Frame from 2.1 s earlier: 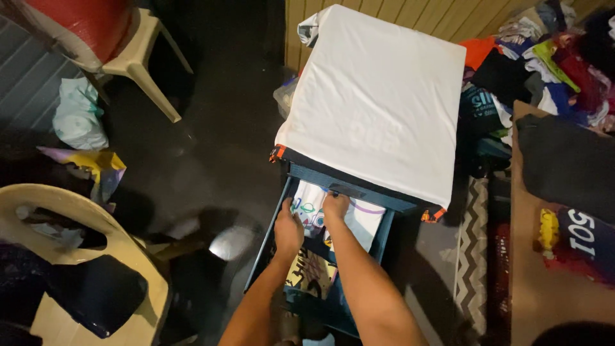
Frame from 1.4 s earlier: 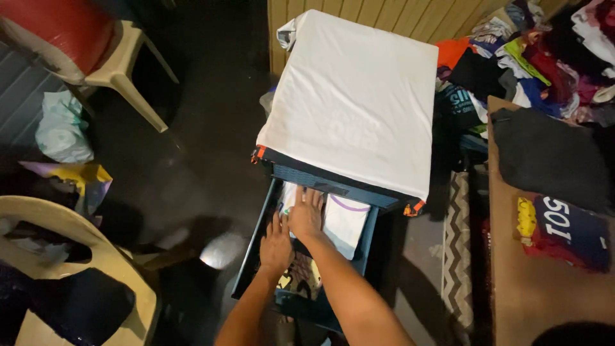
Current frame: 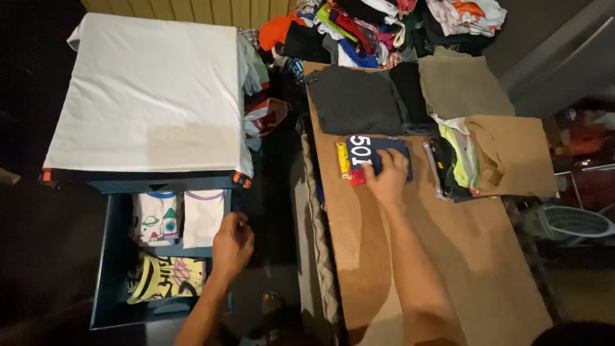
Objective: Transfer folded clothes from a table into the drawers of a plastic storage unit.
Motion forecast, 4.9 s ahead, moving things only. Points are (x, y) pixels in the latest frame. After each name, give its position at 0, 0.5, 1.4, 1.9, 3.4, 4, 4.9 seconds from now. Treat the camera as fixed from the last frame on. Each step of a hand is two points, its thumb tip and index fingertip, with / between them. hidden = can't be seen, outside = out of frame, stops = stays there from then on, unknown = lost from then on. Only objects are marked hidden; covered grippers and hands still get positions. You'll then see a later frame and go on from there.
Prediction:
navy 501 shirt: (378, 157) (384, 159) (256, 224) (138, 244) (163, 281) (152, 293) (152, 293)
red shirt with white print: (357, 176) (357, 176) (357, 176) (357, 176) (357, 176) (363, 171) (351, 151)
left hand: (246, 228)/(242, 219) (252, 227)/(253, 215) (200, 209)/(250, 196) (64, 250)/(102, 227) (131, 292)/(125, 292) (243, 210)/(237, 201) (281, 210)/(275, 205)
right hand: (368, 162)/(382, 150) (360, 151)/(365, 148) (279, 251)/(265, 247) (163, 250)/(161, 237) (188, 276)/(200, 262) (326, 181)/(331, 175) (364, 161)/(362, 151)

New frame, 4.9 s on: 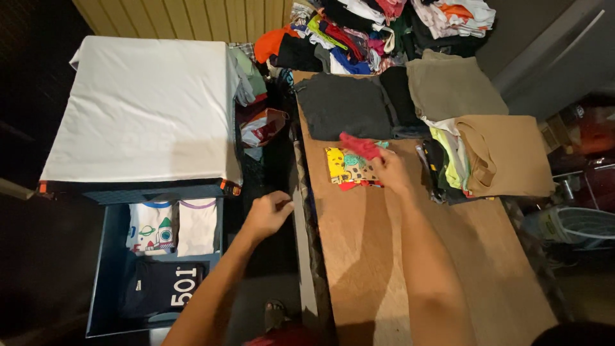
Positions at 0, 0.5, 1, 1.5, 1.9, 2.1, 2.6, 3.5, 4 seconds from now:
red shirt with white print: (361, 147) (290, 182) (190, 231) (147, 275) (153, 277) (159, 277) (142, 295) stops
tan and yellow spotted shirt: (354, 166) (354, 166) (354, 166) (354, 166) (354, 166) (354, 166) (354, 166) (357, 156) (358, 144)
left hand: (293, 205)/(288, 201) (280, 170)/(302, 165) (174, 231)/(179, 220) (130, 276)/(121, 270) (132, 284)/(114, 259) (146, 288)/(139, 265) (158, 225)/(149, 216) (280, 192)/(278, 176) (296, 186)/(292, 182)
right hand: (374, 156)/(372, 147) (307, 203)/(297, 182) (224, 222)/(217, 220) (175, 272)/(175, 260) (181, 275)/(188, 269) (184, 277)/(191, 270) (218, 236)/(219, 234) (321, 172)/(333, 155) (356, 145)/(355, 140)

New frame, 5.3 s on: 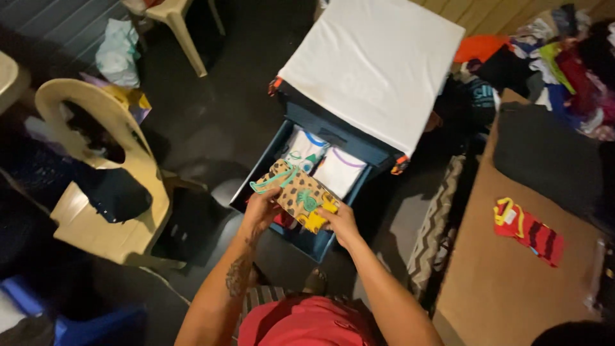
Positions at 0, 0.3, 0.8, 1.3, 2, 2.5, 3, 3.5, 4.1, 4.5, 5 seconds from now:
tan and yellow spotted shirt: (297, 194) (272, 189) (275, 195) (279, 193) (290, 178) (302, 166) (307, 162) (307, 161) (307, 149) stops
red and black striped shirt: (529, 232) (529, 232) (529, 232) (529, 232) (529, 232) (529, 232) (529, 232) (529, 232) (529, 232) (519, 227) (498, 218)
left hand: (276, 188)/(281, 182) (253, 186)/(254, 184) (255, 192)/(244, 191) (255, 190)/(247, 183) (281, 167)/(282, 157) (292, 162)/(295, 153) (296, 154)/(298, 140) (301, 148)/(299, 128) (316, 168)/(311, 158) (400, 197)/(388, 193) (431, 218)/(423, 211)
right hand: (319, 209)/(319, 200) (291, 201)/(293, 192) (289, 203)/(294, 198) (295, 199)/(302, 195) (301, 189)/(303, 178) (307, 158)/(315, 148) (316, 154)/(324, 149) (324, 147)/(328, 145) (374, 185)/(374, 182) (544, 233)/(549, 238) (525, 231)/(531, 241)

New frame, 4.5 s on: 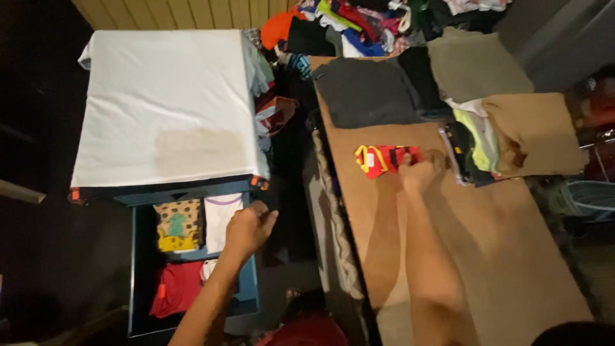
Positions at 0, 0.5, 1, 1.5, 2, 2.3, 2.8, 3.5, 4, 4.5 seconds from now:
red and black striped shirt: (388, 160) (378, 157) (393, 153) (312, 204) (222, 277) (192, 275) (153, 235) (152, 242) (151, 234) (158, 225)
left hand: (275, 213)/(264, 217) (315, 210)/(305, 208) (357, 198)/(362, 200) (276, 201)/(292, 187) (218, 258)/(223, 244) (193, 260)/(195, 242) (153, 244)/(145, 225) (138, 225)/(136, 222) (140, 217)/(138, 209) (142, 232)/(141, 221)
right hand: (405, 153)/(411, 154) (399, 155)/(409, 158) (411, 149)/(412, 145) (339, 218)/(340, 201) (237, 262)/(233, 249) (203, 258)/(200, 250) (163, 228)/(165, 220) (170, 214)/(174, 207) (164, 225)/(166, 218) (147, 235)/(143, 210)

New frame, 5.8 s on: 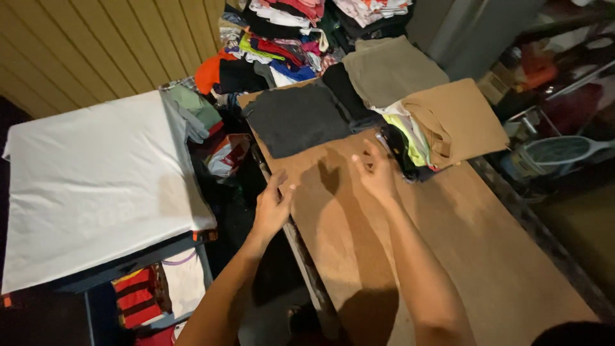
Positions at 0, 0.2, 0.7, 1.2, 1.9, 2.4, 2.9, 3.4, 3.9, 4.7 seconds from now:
dark gray folded garment: (298, 118) (298, 118) (309, 111) (318, 113) (310, 120) (278, 231) (272, 306) (263, 298) (264, 296) (250, 288)
blue plastic drawer: (152, 312) (152, 312) (152, 312) (152, 312) (152, 312) (152, 312) (152, 312) (166, 298) (151, 285) (139, 280)
left hand: (292, 185)/(282, 169) (297, 178)/(284, 165) (296, 164)/(283, 156) (291, 201)/(290, 198) (217, 272)/(223, 267) (198, 333)/(214, 337) (194, 337)/(200, 334) (184, 333)/(192, 332) (176, 297)/(185, 301) (172, 258)/(183, 265)
right hand: (354, 157)/(364, 139) (355, 150)/(363, 137) (331, 134)/(330, 136) (330, 122)/(330, 132) (338, 125)/(333, 112) (331, 247)/(328, 212) (325, 308)/(323, 278) (312, 297)/(310, 268) (309, 297)/(311, 269) (294, 285)/(295, 263)

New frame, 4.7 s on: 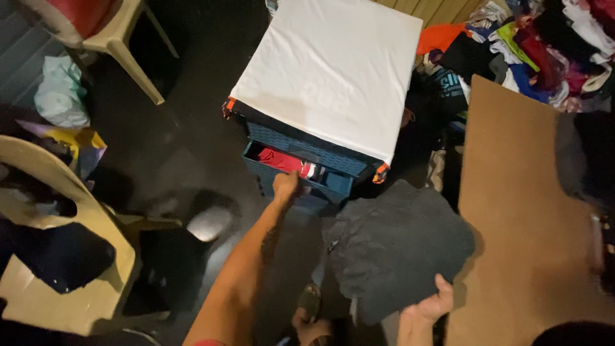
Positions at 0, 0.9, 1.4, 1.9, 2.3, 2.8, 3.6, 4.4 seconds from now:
dark gray folded garment: (399, 250) (387, 253) (403, 266) (415, 268) (424, 269) (373, 256) (297, 229) (292, 218)
blue plastic drawer: (296, 173) (321, 189) stops
blue plastic drawer: hidden (302, 209) (302, 209) (297, 211) (298, 212) (295, 223) (289, 230) (280, 228)
left hand: (297, 170)/(299, 182) (295, 210)/(298, 211) (293, 206)/(299, 203) (281, 200)/(292, 202) (278, 210)/(294, 211) (272, 235)/(285, 233) (258, 254)/(278, 252) (252, 254)/(264, 262)
right hand: (438, 277)/(436, 254) (418, 286)/(410, 267) (445, 310)/(431, 301) unknown

